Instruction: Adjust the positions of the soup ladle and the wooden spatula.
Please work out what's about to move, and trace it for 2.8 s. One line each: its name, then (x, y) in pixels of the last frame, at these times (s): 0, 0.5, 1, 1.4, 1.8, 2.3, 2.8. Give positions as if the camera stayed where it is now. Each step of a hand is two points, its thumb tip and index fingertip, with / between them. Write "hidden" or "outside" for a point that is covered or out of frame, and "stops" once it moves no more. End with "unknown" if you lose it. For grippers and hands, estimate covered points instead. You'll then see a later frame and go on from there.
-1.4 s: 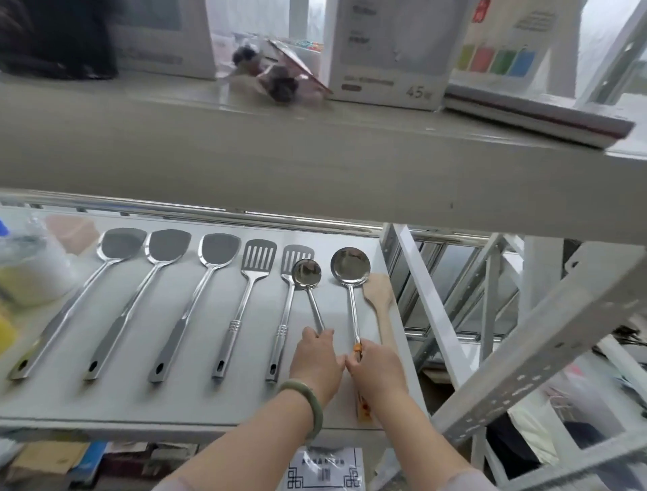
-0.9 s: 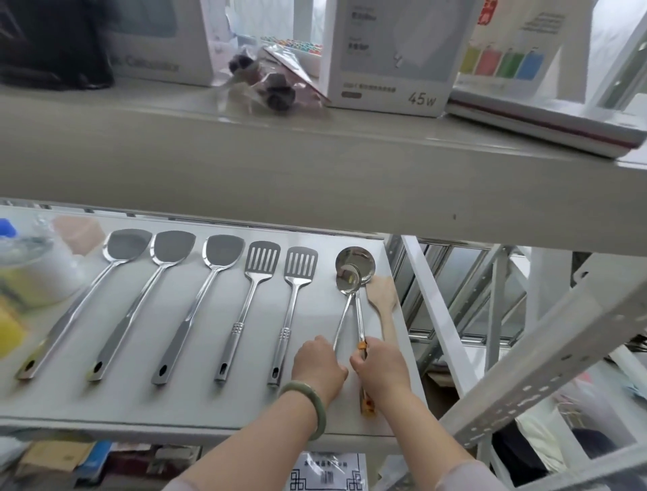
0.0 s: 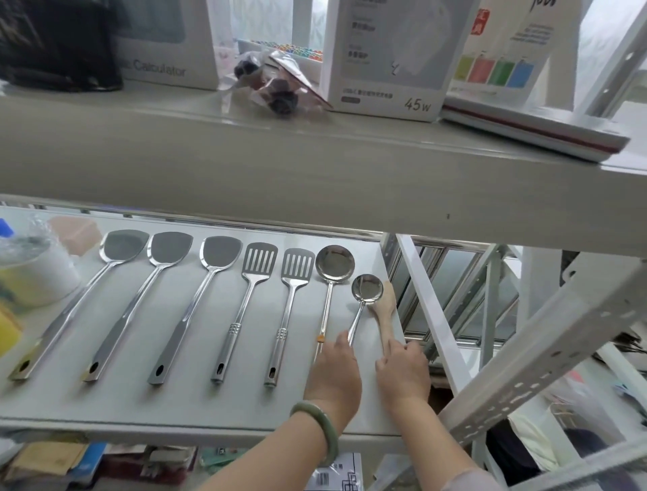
small steel ladle: (354, 329) (363, 337) stops
wooden spatula: (387, 337) (399, 345) (388, 342) (389, 343) (389, 343) (394, 347) (394, 349)
left hand: (346, 346)/(348, 326) (361, 382)/(351, 347) (373, 385)/(359, 372) (325, 361)/(314, 337) (334, 368)/(327, 354) (342, 368)/(330, 339) (285, 360)/(278, 333)
right hand: (388, 355)/(392, 346) (392, 369)/(399, 357) (386, 361)/(387, 347) (352, 362)/(355, 356) (355, 366)/(355, 358) (392, 373)/(395, 364) (322, 361)/(326, 333)

